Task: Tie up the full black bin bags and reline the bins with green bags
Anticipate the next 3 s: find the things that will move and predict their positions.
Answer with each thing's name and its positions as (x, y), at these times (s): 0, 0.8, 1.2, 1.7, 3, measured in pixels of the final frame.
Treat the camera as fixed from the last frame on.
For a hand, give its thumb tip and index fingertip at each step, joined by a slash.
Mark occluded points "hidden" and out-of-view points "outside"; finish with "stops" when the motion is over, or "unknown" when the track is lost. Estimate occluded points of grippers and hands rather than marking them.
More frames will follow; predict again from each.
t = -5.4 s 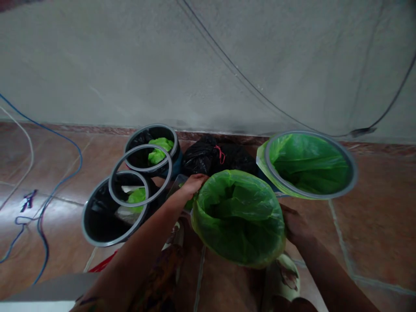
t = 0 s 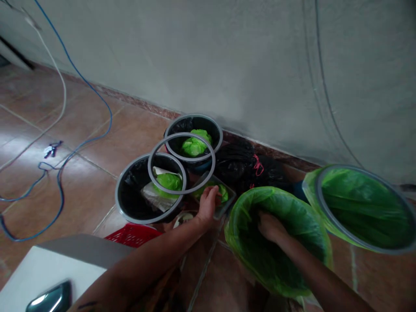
bin lined with a green bag: (278, 241) (273, 237) (273, 237) (273, 237) (268, 234)
grey plastic bin rim ring: (181, 163) (274, 243) (295, 263) (282, 238) (274, 234)
left hand: (216, 189)/(218, 192) (253, 267)/(246, 261) (268, 285)/(261, 271) (246, 228)/(237, 225) (236, 229)/(229, 214)
right hand: (262, 221)/(257, 216) (348, 251)/(337, 237) (341, 261)/(337, 252) (329, 249)/(326, 246) (317, 249)/(316, 249)

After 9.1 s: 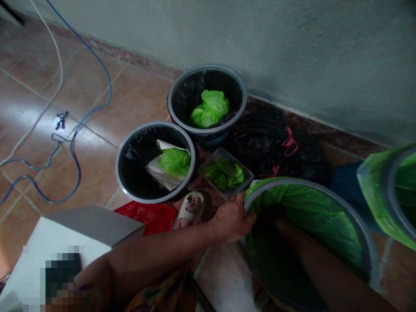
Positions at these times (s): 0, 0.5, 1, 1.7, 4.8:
bin lined with a green bag: (308, 247) (308, 245) (305, 247) (295, 243) outside
grey plastic bin rim ring: (308, 245) (309, 244) (306, 246) (296, 242) outside
left hand: (255, 217)/(248, 197) (256, 218)/(248, 199) (259, 219)/(245, 193) (246, 207)/(245, 203) outside

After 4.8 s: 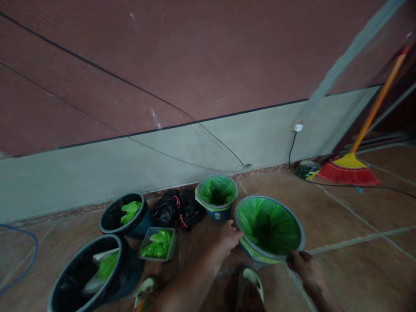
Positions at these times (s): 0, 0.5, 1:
bin lined with a green bag: (268, 230) (267, 204) (262, 189)
grey plastic bin rim ring: (269, 227) (268, 201) (262, 187)
left hand: (245, 237)/(241, 229) (250, 221)/(249, 217) (255, 199)/(256, 199)

